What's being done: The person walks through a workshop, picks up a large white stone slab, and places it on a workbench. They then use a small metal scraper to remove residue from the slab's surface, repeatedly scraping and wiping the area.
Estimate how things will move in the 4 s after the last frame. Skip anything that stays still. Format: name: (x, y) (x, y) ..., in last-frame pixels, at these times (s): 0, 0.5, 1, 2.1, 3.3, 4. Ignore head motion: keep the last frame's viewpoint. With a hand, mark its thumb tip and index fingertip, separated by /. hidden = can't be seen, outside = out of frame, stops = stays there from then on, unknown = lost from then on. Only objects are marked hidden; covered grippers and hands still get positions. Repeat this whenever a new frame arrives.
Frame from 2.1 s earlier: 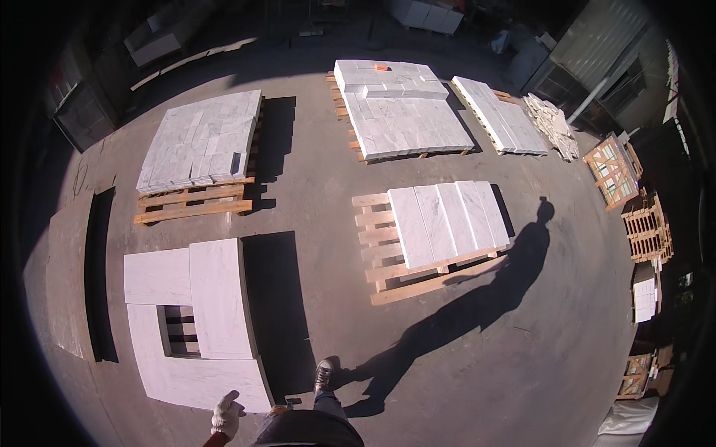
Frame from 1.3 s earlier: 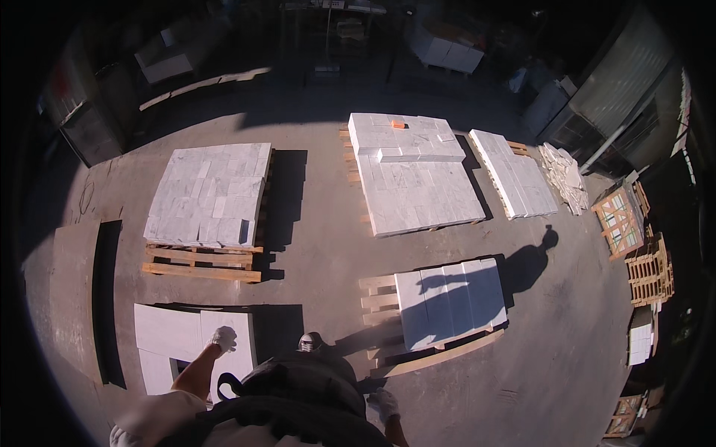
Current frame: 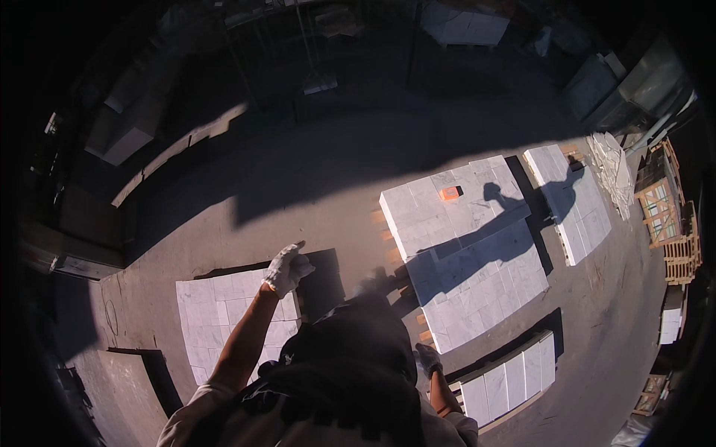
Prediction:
left hand: (293, 248)/(304, 244) (258, 188)/(261, 193) (284, 78)/(277, 81) (443, 54)/(443, 59) (532, 56)/(527, 56) (535, 44)/(537, 44)
right hand: (412, 350)/(413, 350) (400, 204)/(399, 207) (366, 198)/(367, 205) (466, 107)/(468, 107) (534, 71)/(537, 74) (525, 41)/(526, 40)

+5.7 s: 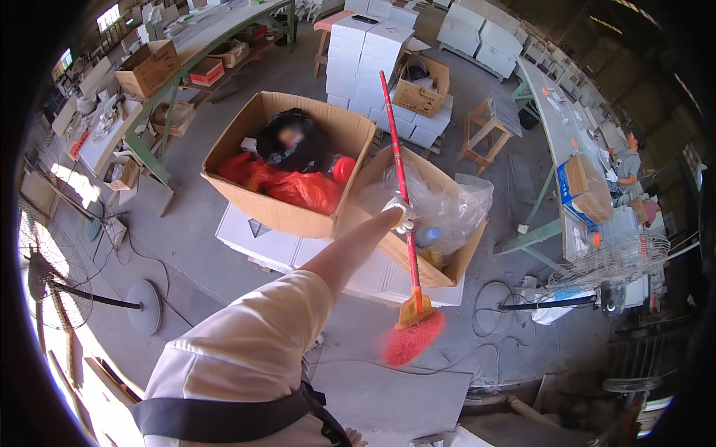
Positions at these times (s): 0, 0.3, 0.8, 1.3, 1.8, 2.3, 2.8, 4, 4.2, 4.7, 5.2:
red broom: (407, 223) (421, 228) (503, 421) outside outside outside hidden hidden hidden hidden hidden
left hand: (418, 215)/(412, 215) (433, 224)/(428, 222) (467, 421)/(472, 408) outside (331, 390)/(326, 375) (338, 413)/(339, 400) (273, 397)/(270, 388) (165, 316)/(173, 322) (148, 298)/(154, 304) (144, 200)/(148, 209) (220, 72)/(226, 69)
right hand: (364, 440)/(355, 430) (362, 445)/(355, 436) outside outside outside outside (377, 436)/(374, 434) (237, 274)/(243, 279) (201, 230)/(206, 235) (210, 169)/(210, 175) (221, 104)/(227, 102)

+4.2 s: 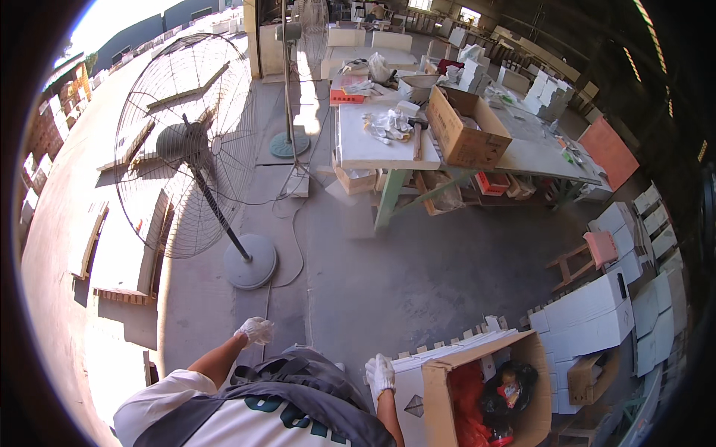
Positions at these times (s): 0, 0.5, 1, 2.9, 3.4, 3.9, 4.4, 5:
left hand: (271, 324)/(270, 329) (358, 247)/(351, 253) (529, 249)/(532, 246) (599, 207)/(598, 208) (615, 199)/(613, 200) (616, 202)/(613, 203) (622, 213)/(619, 216) (628, 246)/(626, 247)
right hand: (379, 355)/(376, 355) (434, 306)/(427, 307) (498, 266)/(501, 267) (588, 205)/(588, 207) (610, 216)/(608, 214) (614, 219)/(612, 220) (620, 222)/(617, 220) (616, 280)/(612, 278)

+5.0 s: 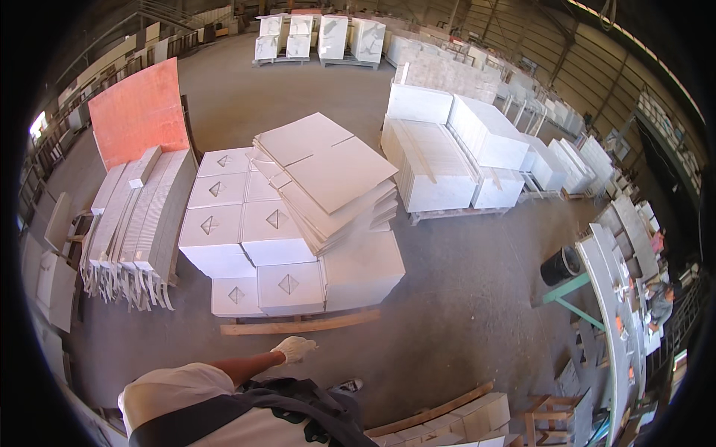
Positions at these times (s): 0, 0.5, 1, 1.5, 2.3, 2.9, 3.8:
left hand: (312, 349)/(312, 351) (368, 311)/(370, 306) (475, 249)/(470, 255) (469, 245)/(467, 244) (515, 186)/(512, 189) (524, 191)/(521, 194) (537, 173)/(535, 176)
right hand: (392, 431)/(379, 428) (477, 345)/(467, 344) (491, 367)/(485, 369) (534, 291)/(531, 292) (538, 265)/(536, 271) (563, 210)/(561, 212) (558, 190)/(557, 194)

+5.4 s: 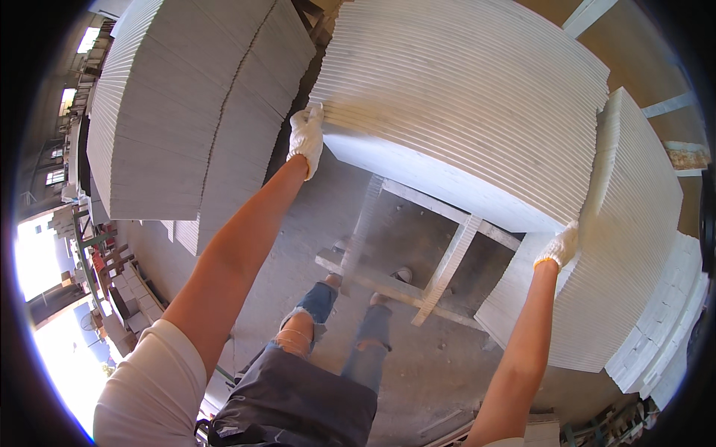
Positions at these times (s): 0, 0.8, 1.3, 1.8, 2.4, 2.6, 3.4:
white marble slab: (436, 179) (416, 199) (412, 216) (365, 263) (313, 340) (305, 350) (244, 358)
left hand: (318, 105)/(310, 114) (292, 151)/(296, 150) (313, 171)/(315, 165) (264, 224)/(266, 213) (214, 294)/(223, 297) (200, 321)/(211, 323) (193, 398)/(207, 394)
right hand: (576, 226)/(572, 222) (528, 250)/(535, 242) (522, 273)/(529, 271) (486, 314)/(492, 310) (477, 360)/(484, 351) (446, 342)/(454, 333) (274, 315)/(319, 263)

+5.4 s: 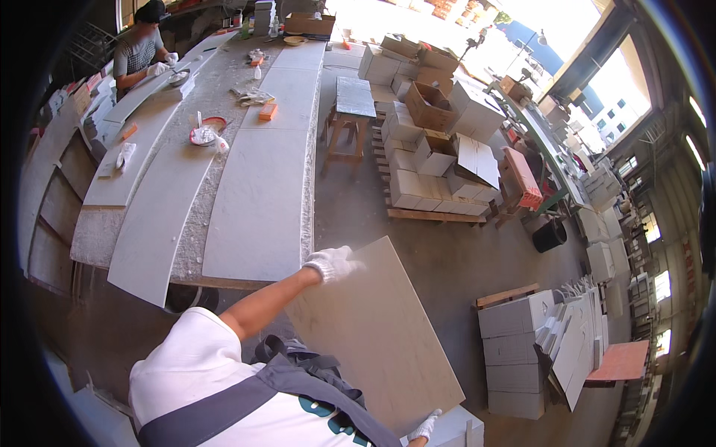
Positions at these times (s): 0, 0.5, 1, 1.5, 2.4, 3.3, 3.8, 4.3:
white marble slab: (375, 330) (404, 272) (383, 205) (355, 156) (320, 115) (307, 101) (304, 112) (307, 101)
left hand: (363, 267)/(344, 259) (375, 217)/(351, 221) (342, 160)/(320, 167) (310, 128)/(289, 142) (279, 110)/(277, 124) (273, 129)/(273, 141) stops

